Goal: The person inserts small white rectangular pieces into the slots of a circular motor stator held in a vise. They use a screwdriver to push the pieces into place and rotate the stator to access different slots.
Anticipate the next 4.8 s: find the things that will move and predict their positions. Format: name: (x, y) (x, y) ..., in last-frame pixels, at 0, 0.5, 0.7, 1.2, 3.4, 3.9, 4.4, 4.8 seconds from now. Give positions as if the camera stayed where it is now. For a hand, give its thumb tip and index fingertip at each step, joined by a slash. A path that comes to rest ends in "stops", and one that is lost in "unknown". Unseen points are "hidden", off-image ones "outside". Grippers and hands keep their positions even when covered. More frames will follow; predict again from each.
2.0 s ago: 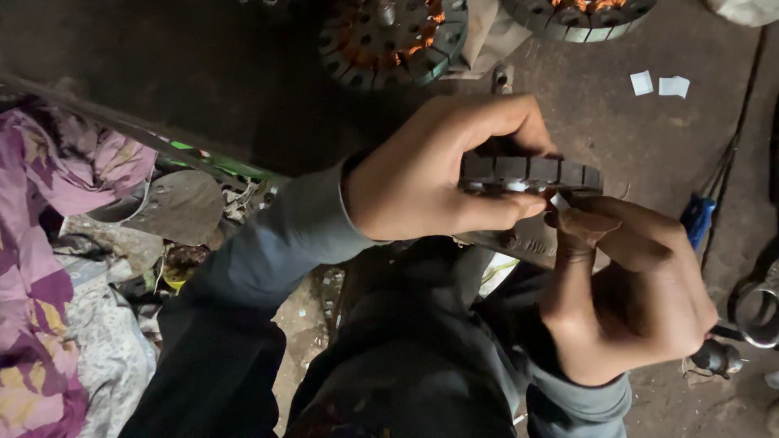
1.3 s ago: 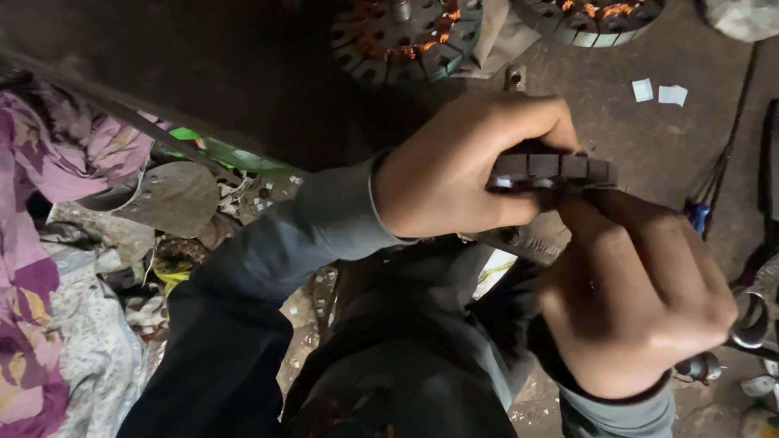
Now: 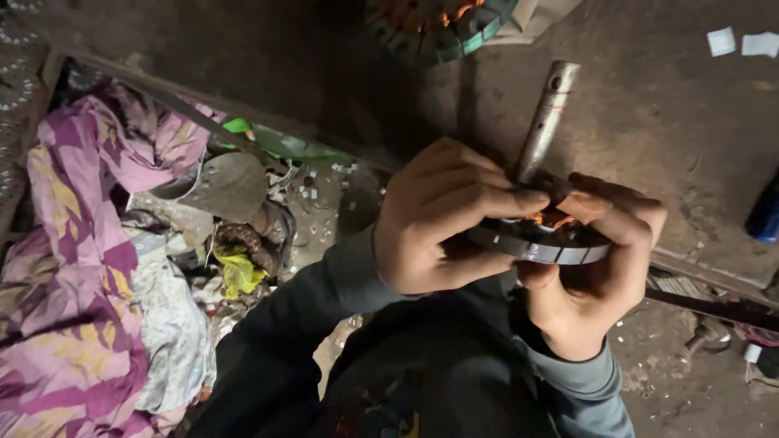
copper-wound motor stator with shaft: (536, 234) (560, 226) (573, 192) (640, 177) (668, 170) (675, 167) (656, 161) (677, 159)
blue-handled screwdriver: (769, 201) (769, 201) (769, 201) outside outside outside outside outside
small white rectangular piece: (548, 227) (571, 205) (581, 195) (655, 167) (669, 164) (676, 163) (647, 149) (668, 149)
left hand: (522, 258)/(534, 200) (553, 252)/(550, 196) (580, 227)/(590, 154) (649, 195)/(656, 138) (673, 194)/(683, 139) (672, 192)/(684, 135) (661, 173)/(637, 129) (685, 174)/(661, 130)
right hand: (521, 255)/(574, 208) (547, 260)/(619, 197) (702, 233)/outside (773, 242)/outside outside outside outside outside

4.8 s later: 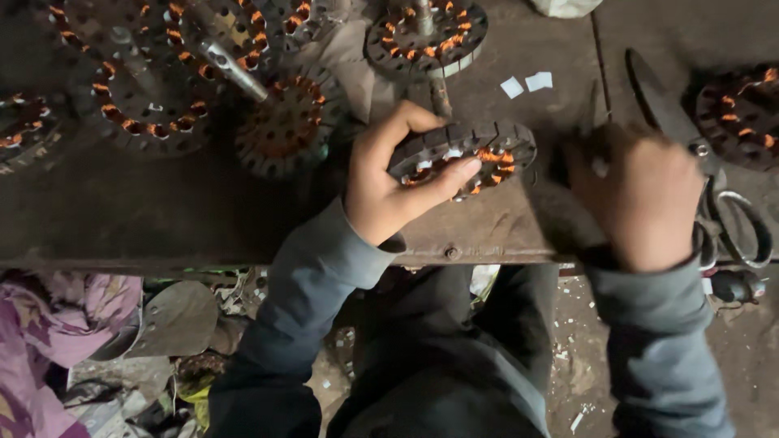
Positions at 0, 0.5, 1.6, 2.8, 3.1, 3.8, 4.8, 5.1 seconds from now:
copper-wound motor stator with shaft: (463, 159) (455, 156) (448, 169) (443, 148) (434, 151) (430, 197) (446, 217) (449, 210)
blue-handled screwdriver: (599, 140) (547, 154) stops
small white rectangular piece: (453, 155) (446, 147) (444, 169) (420, 167) (415, 167) (414, 207) hidden hidden
small white rectangular piece: (534, 83) (534, 79) (425, 171) hidden hidden (340, 198) (428, 188) (456, 199)
left hand: (473, 168)/(441, 144) (467, 161)/(439, 138) (464, 187)/(447, 142) (456, 173)/(435, 133) (445, 177)/(419, 125) (439, 227)/(410, 176) (440, 232)/(434, 192) (453, 235)/(443, 192)
right hand: (574, 147)/(588, 148) (545, 89)/(528, 62) (505, 179)/(517, 192) (513, 177)/(485, 170) (496, 175)/(484, 166) (430, 230)/(467, 162) (442, 237)/(475, 187) (508, 204)/(536, 160)

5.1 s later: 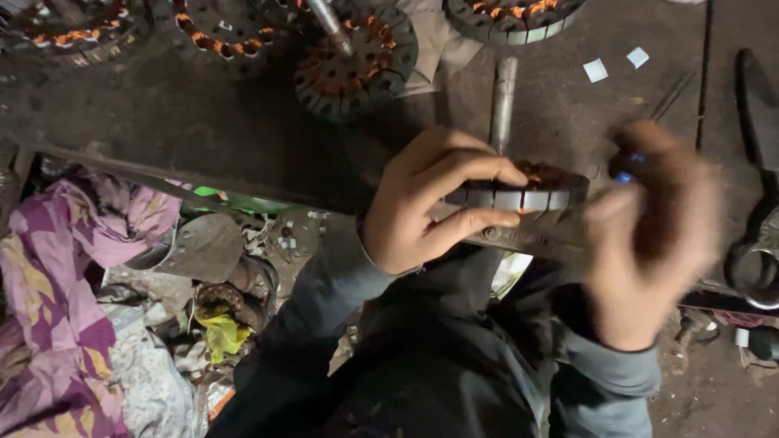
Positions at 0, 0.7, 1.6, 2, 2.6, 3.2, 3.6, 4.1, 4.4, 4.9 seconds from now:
copper-wound motor stator with shaft: (514, 191) (536, 209) (542, 216) (539, 220) (545, 221) (549, 214) (541, 178) (518, 145) (512, 141) (518, 144)
blue-handled screwdriver: (634, 161) (717, 217) (722, 316) (701, 299) (730, 308) (706, 287) (777, 244) outside (722, 106) (738, 161)
small white rectangular piece: (531, 201) (555, 231) (539, 236) (540, 242) (543, 242) (545, 229) (534, 192) (520, 142) (516, 135) (523, 141)
left hand: (510, 218)/(513, 171) (537, 252)/(550, 217) (531, 267)/(534, 218) (533, 268)/(537, 225) (534, 275)/(541, 225) (533, 255)/(541, 213) (525, 209)/(520, 156) (521, 159)/(503, 105) (514, 160)/(492, 107) (519, 162)/(502, 103)
right hand: (583, 198)/(631, 154) (744, 251)/(746, 233) (690, 293)/(711, 271) (697, 305)/(711, 278) (724, 301)/(715, 259) (679, 301)/(666, 275) outside/(771, 251) (739, 164)/(731, 164) (641, 164)/(671, 139) (682, 148)/outside

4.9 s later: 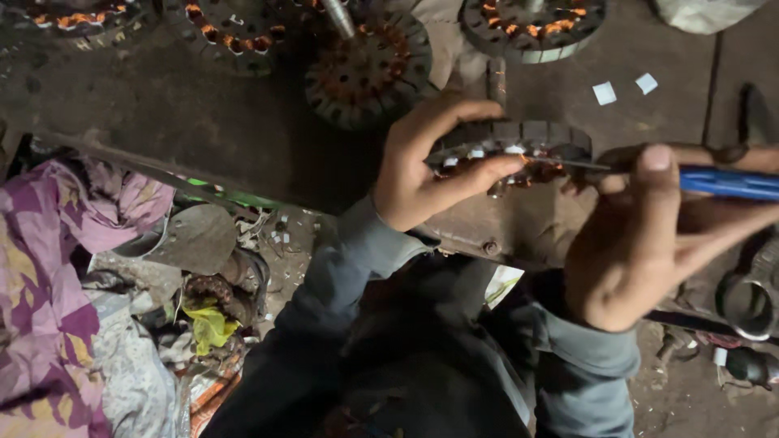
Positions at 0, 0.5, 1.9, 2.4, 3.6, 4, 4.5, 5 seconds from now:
copper-wound motor stator with shaft: (509, 153) (498, 153) (477, 159) (474, 148) (469, 143) (461, 139) stops
blue-handled screwdriver: (700, 179) outside (685, 166) (637, 125) stops
small white rectangular piece: (514, 151) (501, 144) (473, 148) (464, 138) hidden hidden hidden hidden
small white rectangular piece: (646, 83) (646, 83) (646, 83) (636, 66) (524, 154) (487, 150) (491, 154) (484, 145)
left hand: (510, 170)/(495, 116) (502, 157)/(486, 112) (475, 162)/(459, 119) (462, 153)/(451, 112) (455, 162)/(463, 145) stops
right hand: (652, 162)/(769, 146) (754, 143)/(761, 142) (664, 221)/(662, 186) (652, 75)/(664, 50) (543, 164)/(557, 177) (527, 174)/(518, 166) (526, 164)/(524, 155) (525, 167)/(512, 150)

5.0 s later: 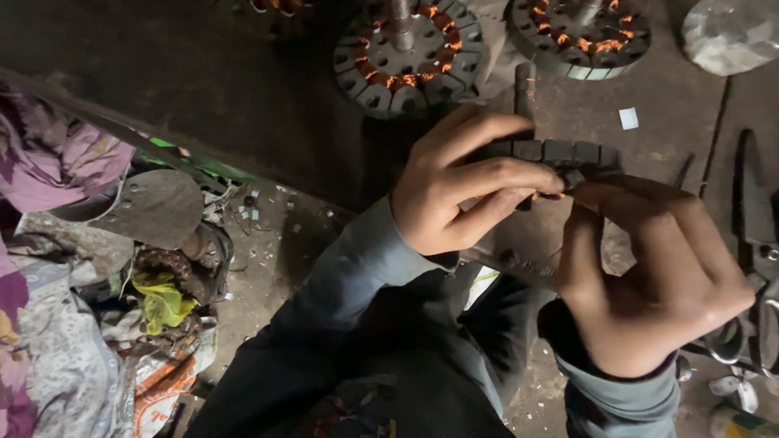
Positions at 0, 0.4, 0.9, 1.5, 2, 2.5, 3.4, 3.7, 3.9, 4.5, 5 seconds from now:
copper-wound motor stator with shaft: (543, 163) (548, 155) (544, 174) (541, 215) (523, 251) (548, 214) (574, 203) (575, 204) (555, 197) (573, 194) (574, 206)
blue-handled screwdriver: (682, 174) (682, 174) (682, 174) (682, 174) (682, 174) (682, 174) (676, 221) (701, 228) (652, 315) (576, 270) (612, 260)
small white rectangular piece: (572, 180) (571, 194) (569, 213) (576, 246) (576, 244) (626, 254) (681, 266) (685, 266) (664, 241) (680, 223) (690, 226)
left hand: (528, 190)/(548, 178) (528, 183)/(540, 171) (546, 191)/(539, 135) (533, 246)/(528, 181) (511, 271)/(521, 223) (553, 247)/(563, 194) (577, 229)/(593, 180) (577, 227)/(591, 178) (568, 215)/(572, 165) (567, 212)/(570, 173) (565, 222)/(575, 186)
right hand: (600, 208)/(596, 189) (606, 193)/(592, 185) (606, 202)/(610, 187) (531, 262)/(577, 186) (512, 269)/(550, 228) (514, 247)/(586, 186) (670, 232)/(686, 237) (715, 243)/(726, 223) (641, 302)/(671, 248) (579, 287)/(604, 248) (624, 283)/(626, 228)

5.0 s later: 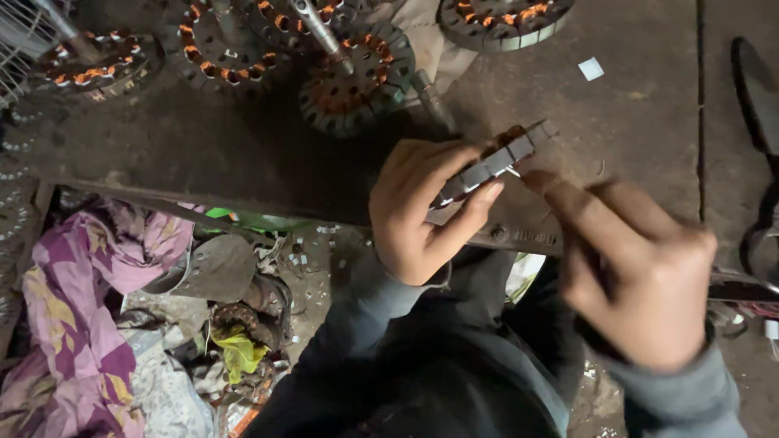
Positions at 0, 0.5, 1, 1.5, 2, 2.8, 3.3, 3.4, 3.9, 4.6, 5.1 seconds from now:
copper-wound motor stator with shaft: (492, 168) (500, 171) (496, 158) (458, 143) (460, 146) (443, 151) (457, 152) (456, 141) (454, 155) (461, 153) (466, 151)
blue-handled screwdriver: (566, 209) (531, 230) (550, 264) (663, 205) (693, 114) (558, 51) (591, 158) (588, 149) (676, 133) (717, 164) (738, 179)
small white rectangular piece: (510, 156) (513, 156) (517, 155) (460, 137) (464, 141) (447, 148) (451, 161) (456, 148) (446, 160) hidden hidden
left hand: (495, 185)/(480, 150) (503, 194)/(486, 153) (503, 174)/(489, 128) (470, 163)/(453, 95) (476, 159)/(444, 116) (472, 177)/(452, 113) (478, 177)/(463, 125) (478, 172)/(461, 124) (473, 177)/(457, 132) (450, 170)/(438, 131) (479, 160)/(467, 126)
right hand: (581, 228)/(551, 173) (541, 261)/(531, 198) (549, 272)/(547, 237) (627, 219)/(659, 187) (644, 136)/(671, 122) (540, 99)/(573, 21) (626, 124)/(612, 135) (635, 119)/(637, 123) (687, 143)/(718, 134) (388, 182)/(348, 142) (735, 205)/(742, 172)

